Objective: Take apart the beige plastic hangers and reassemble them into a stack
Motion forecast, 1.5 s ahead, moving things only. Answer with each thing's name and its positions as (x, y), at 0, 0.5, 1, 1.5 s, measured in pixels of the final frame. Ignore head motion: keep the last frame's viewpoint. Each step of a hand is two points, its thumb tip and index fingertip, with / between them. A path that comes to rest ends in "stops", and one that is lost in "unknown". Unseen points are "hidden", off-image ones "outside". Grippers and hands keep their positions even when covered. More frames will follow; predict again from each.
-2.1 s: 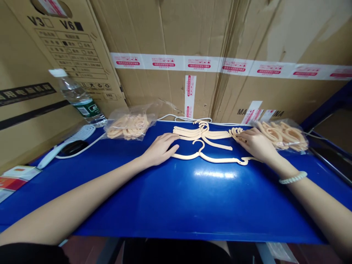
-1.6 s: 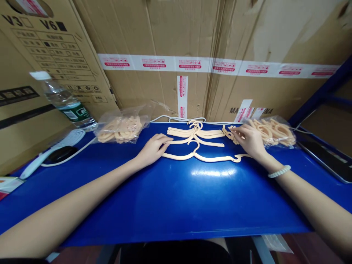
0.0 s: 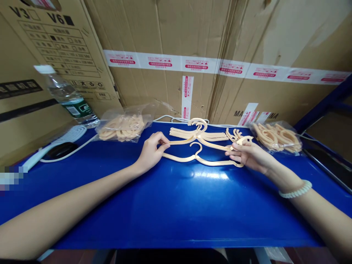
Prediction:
beige plastic hanger: (197, 136) (199, 136) (199, 132) (197, 154)
beige hanger end piece: (242, 141) (245, 139) (253, 136) (250, 153)
left hand: (169, 143)/(166, 146) (170, 144)/(168, 147) (171, 144)/(174, 144) (163, 149)/(163, 152)
right hand: (230, 145)/(235, 146) (232, 143)/(236, 145) (238, 139)/(241, 139) (252, 149)/(248, 148)

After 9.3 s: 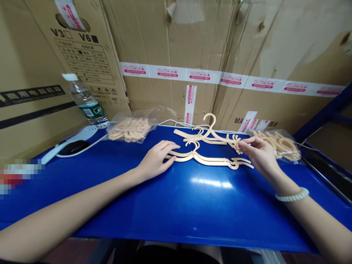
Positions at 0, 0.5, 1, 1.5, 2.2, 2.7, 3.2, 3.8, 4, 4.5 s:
beige plastic hanger: (209, 133) (200, 133) (197, 140) (196, 143) (197, 143) (194, 138) (194, 140) (196, 142) stops
beige hanger end piece: hidden hidden hidden hidden (247, 147) (241, 139) (242, 134) (241, 147) (239, 147) (237, 147)
left hand: (174, 156)/(180, 149) (175, 152)/(179, 137) (174, 156)/(182, 151) (174, 157)/(180, 154) (174, 157)/(180, 155) (172, 152)/(176, 152) stops
right hand: (239, 142)/(244, 143) (236, 148)/(241, 150) (237, 147)/(237, 149) (246, 149)/(241, 146) (246, 147)/(240, 147) (244, 138)/(242, 137) (234, 145)/(235, 142) (231, 151)/(230, 152) (230, 152)/(231, 154) (228, 153)/(231, 154)

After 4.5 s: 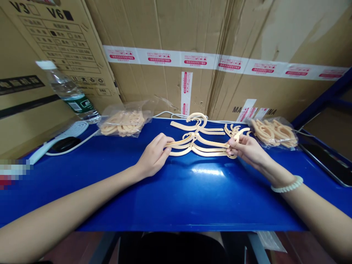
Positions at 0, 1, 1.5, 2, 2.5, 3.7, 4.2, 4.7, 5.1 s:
beige plastic hanger: (196, 134) (191, 153) (190, 154) (192, 148) stops
beige hanger end piece: (237, 136) (238, 152) (236, 157) (234, 153) (234, 153) (235, 154) (234, 155) (234, 157) (236, 163)
left hand: (170, 146)/(175, 144) (166, 148)/(166, 150) (166, 154)/(163, 157) (167, 150)/(165, 151) (167, 150)/(168, 149) (166, 145)/(168, 146) (175, 157)/(175, 144) (172, 151)/(173, 149) (170, 149)/(173, 146)
right hand: (228, 142)/(230, 144) (244, 151)/(241, 149) (236, 159)/(241, 157) (236, 153)/(240, 152) (235, 152)/(239, 151) (232, 144)/(235, 146) (230, 144)/(231, 145) (224, 148)/(224, 146) (224, 149)/(223, 148)

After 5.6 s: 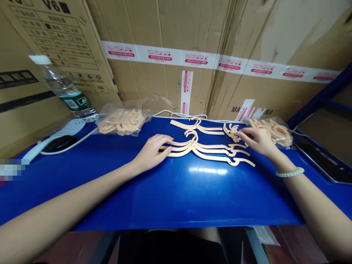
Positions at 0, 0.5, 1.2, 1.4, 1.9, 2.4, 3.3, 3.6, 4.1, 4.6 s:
beige plastic hanger: (196, 128) (196, 128) (196, 128) (196, 128) (196, 128) (197, 127) (190, 135) (191, 137) (191, 138) (189, 142)
beige hanger end piece: hidden hidden hidden hidden (239, 130) (243, 125) (225, 130) (230, 131) (236, 137) (232, 138)
left hand: (170, 147)/(173, 145) (166, 142)/(172, 143) (161, 144)/(170, 142) (161, 144)/(171, 143) (175, 133)/(182, 132) (185, 129)/(185, 128) (174, 144)/(177, 141) stops
right hand: (236, 132)/(239, 140) (245, 128)/(247, 134) (237, 136)/(233, 138) (237, 136)/(233, 137) (242, 131)/(234, 130) (252, 125)/(248, 122) (229, 139)/(228, 129) (226, 141)/(224, 138) (225, 144)/(229, 144) (224, 145)/(224, 147)

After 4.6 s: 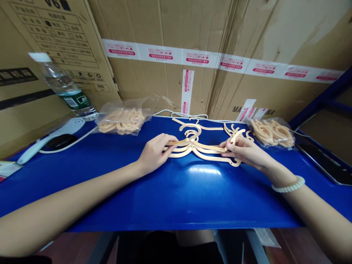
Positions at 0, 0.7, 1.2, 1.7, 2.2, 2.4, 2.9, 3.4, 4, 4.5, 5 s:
beige plastic hanger: (190, 142) (191, 141) (190, 133) (192, 152) (192, 151) stops
beige hanger end piece: (234, 138) (235, 136) (245, 131) (244, 160) (236, 158) (235, 156) stops
left hand: (175, 145)/(177, 143) (176, 146)/(178, 144) (177, 146)/(179, 142) (173, 155)/(173, 156) (171, 154)/(169, 158) (172, 151)/(171, 154) (174, 152)/(173, 155) (174, 152)/(174, 155) (174, 151)/(174, 155) (166, 139)/(169, 135) (165, 138)/(165, 127)
right hand: (226, 145)/(226, 147) (225, 145)/(229, 146) (233, 135)/(234, 134) (247, 155)/(246, 154) (237, 158)/(242, 157) (238, 155)/(242, 155) (246, 136)/(241, 133) (244, 141)/(238, 134) (234, 142)/(231, 135) (235, 135)/(230, 136) (241, 130)/(238, 132)

